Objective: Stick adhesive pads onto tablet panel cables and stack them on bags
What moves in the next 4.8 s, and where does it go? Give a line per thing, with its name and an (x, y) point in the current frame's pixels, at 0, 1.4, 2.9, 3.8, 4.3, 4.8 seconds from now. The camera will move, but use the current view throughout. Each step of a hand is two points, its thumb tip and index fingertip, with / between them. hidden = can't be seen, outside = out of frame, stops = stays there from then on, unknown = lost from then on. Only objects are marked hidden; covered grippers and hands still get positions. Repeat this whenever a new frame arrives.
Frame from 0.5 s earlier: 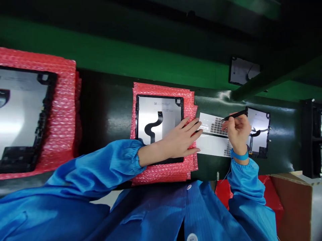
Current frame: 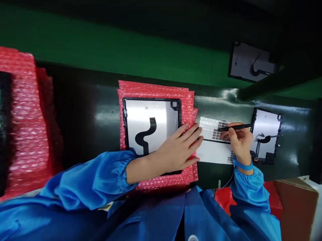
black tweezers: (234, 127) (198, 118) (248, 154) (247, 153) (211, 125) (142, 104)
left hand: (200, 158)/(202, 138) (179, 151)/(179, 135) (201, 179)/(205, 157) (199, 177)/(202, 155) (168, 157)/(174, 138) (160, 154)/(168, 134)
right hand: (229, 127)/(228, 127) (193, 119)/(194, 118) (243, 153)/(241, 152) (243, 152)/(240, 152) (206, 124)/(204, 124) (130, 105)/(139, 109)

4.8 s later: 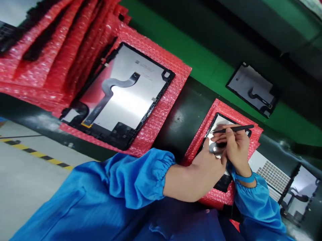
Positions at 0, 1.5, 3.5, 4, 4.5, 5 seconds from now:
black tweezers: (233, 129) (257, 157) (288, 171) (280, 170) (276, 169) (274, 170)
tablet panel with flex cable: (221, 151) (217, 153) hidden (130, 93) stops
red bubble-wrap bag: (222, 153) (216, 159) hidden (132, 99) stops
tablet panel with flex cable: (253, 89) (253, 89) hidden (223, 35) (218, 106) (215, 146)
left hand: (212, 166)/(222, 152) (202, 132)/(202, 137) unknown
right hand: (227, 126)/(223, 127) (259, 155)/(253, 153) (293, 169)/(280, 161) (277, 168)/(270, 163) (271, 167)/(267, 165) (273, 168)/(268, 166)

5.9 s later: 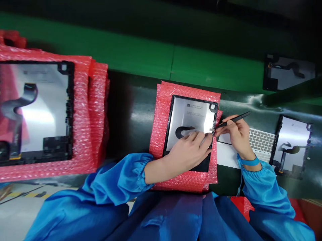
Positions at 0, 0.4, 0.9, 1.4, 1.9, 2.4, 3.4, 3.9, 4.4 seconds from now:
black tweezers: (232, 120) (232, 121) (280, 148) (272, 166) (271, 164) (272, 163) (196, 107) stops
left hand: (209, 148)/(210, 135) (209, 147)/(210, 130) (214, 152)/(214, 133) (218, 178)/(227, 161) (217, 178)/(228, 161) (218, 179)/(229, 161) (200, 158)/(198, 134) (198, 160)/(195, 138) (197, 159)/(196, 134)
right hand: (227, 119)/(224, 121) (226, 120)/(223, 121) (272, 144)/(266, 143) (264, 163)/(260, 162) (263, 162)/(259, 161) (266, 161)/(263, 161) (188, 104)/(191, 107) stops

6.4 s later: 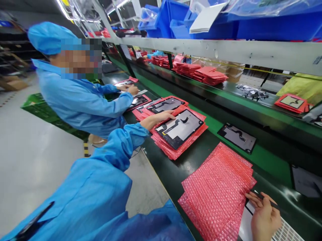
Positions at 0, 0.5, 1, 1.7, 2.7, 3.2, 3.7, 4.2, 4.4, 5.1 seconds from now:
black tweezers: (265, 199) (263, 198) (266, 200) (287, 211) (289, 233) (289, 234) (295, 234) (258, 193) stops
tablet panel with flex cable: (237, 138) (237, 138) (233, 133) (238, 135) (223, 183) (224, 183) (221, 184) (223, 181) stops
left hand: (181, 114)/(178, 115) (206, 120)/(205, 118) (223, 125)/(219, 124) (216, 128)/(218, 126) (209, 209)/(211, 197) (213, 210)/(216, 215) (217, 187)/(224, 175) (232, 210)/(236, 197) (231, 209)/(236, 196) (231, 209)/(236, 193)
right hand: (262, 195)/(261, 194) (262, 194)/(260, 194) (267, 196)/(261, 195) (292, 208)/(286, 205) (280, 222)/(279, 226) (278, 224)/(279, 227) (285, 223)/(283, 226) (253, 187)/(250, 191) stops

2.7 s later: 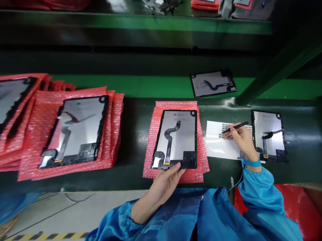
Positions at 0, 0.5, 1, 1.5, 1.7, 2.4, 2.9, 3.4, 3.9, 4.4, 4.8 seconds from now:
black tweezers: (235, 127) (235, 128) (237, 126) (209, 120) (208, 120) (208, 120) (251, 135) (255, 153) (254, 152) (242, 134) (183, 113)
left hand: (181, 163)/(179, 153) (178, 166)/(185, 165) (178, 142)/(179, 128) (197, 147)/(197, 135) (197, 147)/(197, 135) (197, 147)/(196, 132) (203, 148)/(200, 136) (218, 176)/(225, 157) (217, 176)/(225, 157) (214, 174)/(214, 157) (189, 155)/(185, 131)
right hand: (229, 126)/(229, 128) (228, 128)/(229, 129) (231, 124)/(231, 127) (203, 119)/(204, 123) (203, 120)/(204, 123) (202, 119)/(203, 123) (244, 134)/(242, 136) (247, 152)/(246, 153) (246, 151)/(245, 153) (238, 133)/(236, 135) (175, 112)/(179, 116)

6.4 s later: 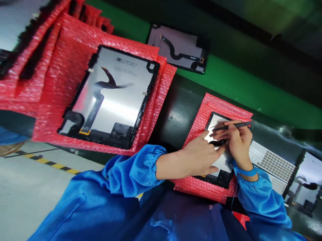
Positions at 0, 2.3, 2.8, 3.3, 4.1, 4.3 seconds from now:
black tweezers: (233, 126) (255, 147) (257, 149) (259, 146) (305, 166) (293, 165)
tablet panel with flex cable: (178, 48) (178, 48) (183, 12) outside (233, 163) (230, 160)
right hand: (230, 122)/(225, 125) (253, 145)/(247, 141) (255, 146)/(249, 143) (262, 146)/(253, 143) (305, 162)/(295, 156) (289, 162)/(282, 159)

